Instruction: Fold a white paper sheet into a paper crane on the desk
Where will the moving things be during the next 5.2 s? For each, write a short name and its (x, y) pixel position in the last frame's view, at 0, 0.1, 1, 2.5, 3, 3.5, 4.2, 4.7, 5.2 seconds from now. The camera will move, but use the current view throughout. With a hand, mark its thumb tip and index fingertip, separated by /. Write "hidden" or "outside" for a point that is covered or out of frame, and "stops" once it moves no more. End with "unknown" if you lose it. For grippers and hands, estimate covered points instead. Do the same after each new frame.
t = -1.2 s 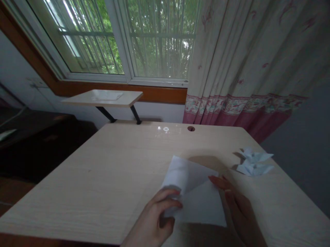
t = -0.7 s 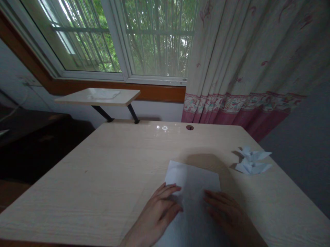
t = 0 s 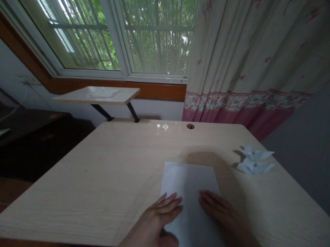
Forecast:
white paper sheet: (191, 199) (191, 199) (190, 201) (195, 183) (192, 180) (190, 179) stops
left hand: (180, 243)/(188, 208) outside/(187, 209) outside/(187, 212) (171, 172)/(178, 161) (187, 175)/(187, 163) (185, 185)/(189, 170) (184, 191)/(188, 170) (175, 194)/(187, 172) (165, 191)/(181, 167)
right hand: (215, 213)/(198, 201) (212, 218)/(199, 201) (210, 239)/(198, 206) (224, 177)/(218, 166) (204, 189)/(196, 176) (196, 191)/(194, 177) (194, 192)/(193, 174) (200, 195)/(196, 174) (214, 193)/(214, 171)

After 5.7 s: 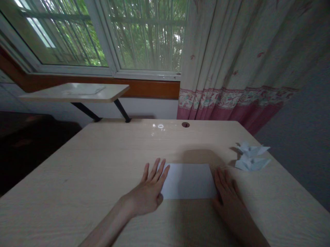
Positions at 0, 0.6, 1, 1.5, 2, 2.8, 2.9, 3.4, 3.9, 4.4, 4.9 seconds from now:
white paper sheet: (187, 181) (187, 181) (186, 181) (187, 181) (189, 181) (185, 173) (185, 174) (184, 188) (185, 191) (186, 192) (186, 187)
left hand: (152, 195)/(169, 167) (157, 182)/(171, 164) (180, 202)/(179, 165) (180, 202)/(179, 164) (179, 201)/(178, 161) (175, 183)/(173, 159) (172, 187)/(172, 164) (165, 182)/(177, 186) (184, 211)/(181, 189) (184, 217)/(181, 187) (178, 192)/(180, 182)
right hand: (220, 193)/(217, 172) (225, 193)/(216, 172) (202, 190)/(209, 170) (209, 187)/(211, 169) (216, 181)/(216, 169) (222, 183)/(222, 170) (226, 186)/(223, 172) (227, 181)/(219, 171) (208, 194)/(203, 189) (207, 193)/(198, 182) (206, 197)/(194, 185)

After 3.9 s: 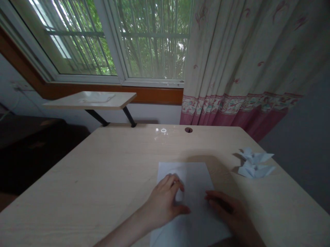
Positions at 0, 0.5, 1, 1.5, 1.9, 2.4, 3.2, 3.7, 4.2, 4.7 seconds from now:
white paper sheet: (189, 196) (189, 198) (189, 192) (187, 192) (189, 192) (189, 192) (189, 188) (188, 184) (190, 179) (187, 179)
left hand: (188, 216)/(184, 194) (188, 222)/(185, 192) (182, 196)/(184, 187) (175, 187)/(184, 187) (183, 228)/(185, 188) (179, 244)/(185, 189) (180, 215)/(184, 187) (179, 196)/(183, 181) (184, 203)/(189, 189) (181, 184)/(183, 177)
right hand: (211, 200)/(206, 195) (211, 199)/(201, 188) (209, 204)/(197, 190) (204, 217)/(192, 205) (206, 215)/(197, 197) (208, 234)/(201, 187) (212, 207)/(205, 184) (211, 191)/(209, 177) (212, 186)/(210, 171) (224, 200)/(218, 175)

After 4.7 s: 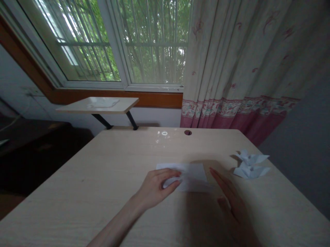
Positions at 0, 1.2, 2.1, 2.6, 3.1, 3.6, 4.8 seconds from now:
right hand: (218, 196)/(213, 174) (193, 192)/(187, 178) (190, 189)/(191, 177) (196, 194)/(194, 180) (192, 194)/(191, 179) (192, 194)/(192, 179) (214, 193)/(205, 177)

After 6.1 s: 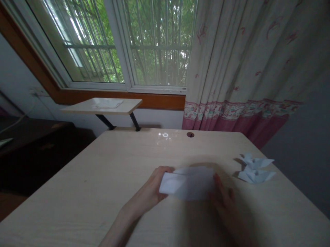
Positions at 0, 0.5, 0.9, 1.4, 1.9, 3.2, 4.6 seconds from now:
white paper sheet: (188, 183) (189, 186) (189, 189) (190, 187) (190, 187) (190, 190) (183, 185)
right hand: (215, 193)/(216, 176) (218, 190)/(221, 174) (220, 192)/(215, 179) (223, 193)/(219, 188) (221, 194)/(215, 188) (215, 193)/(210, 190) (212, 188)/(206, 186)

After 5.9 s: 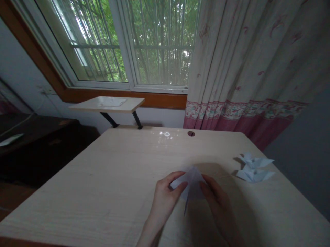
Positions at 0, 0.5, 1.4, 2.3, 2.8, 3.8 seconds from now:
white paper sheet: (190, 185) (191, 187) (188, 190) (190, 193) (188, 198) (188, 191)
left hand: (185, 183)/(186, 175) (184, 188)/(189, 176) (180, 181)/(179, 171) (185, 189)/(181, 169) (187, 188)/(184, 186) (179, 196)/(177, 189)
right hand: (201, 183)/(197, 178) (203, 187)/(198, 181) (193, 233)/(203, 173) (203, 192)/(207, 170) (199, 192)/(198, 180) (199, 190)/(199, 181)

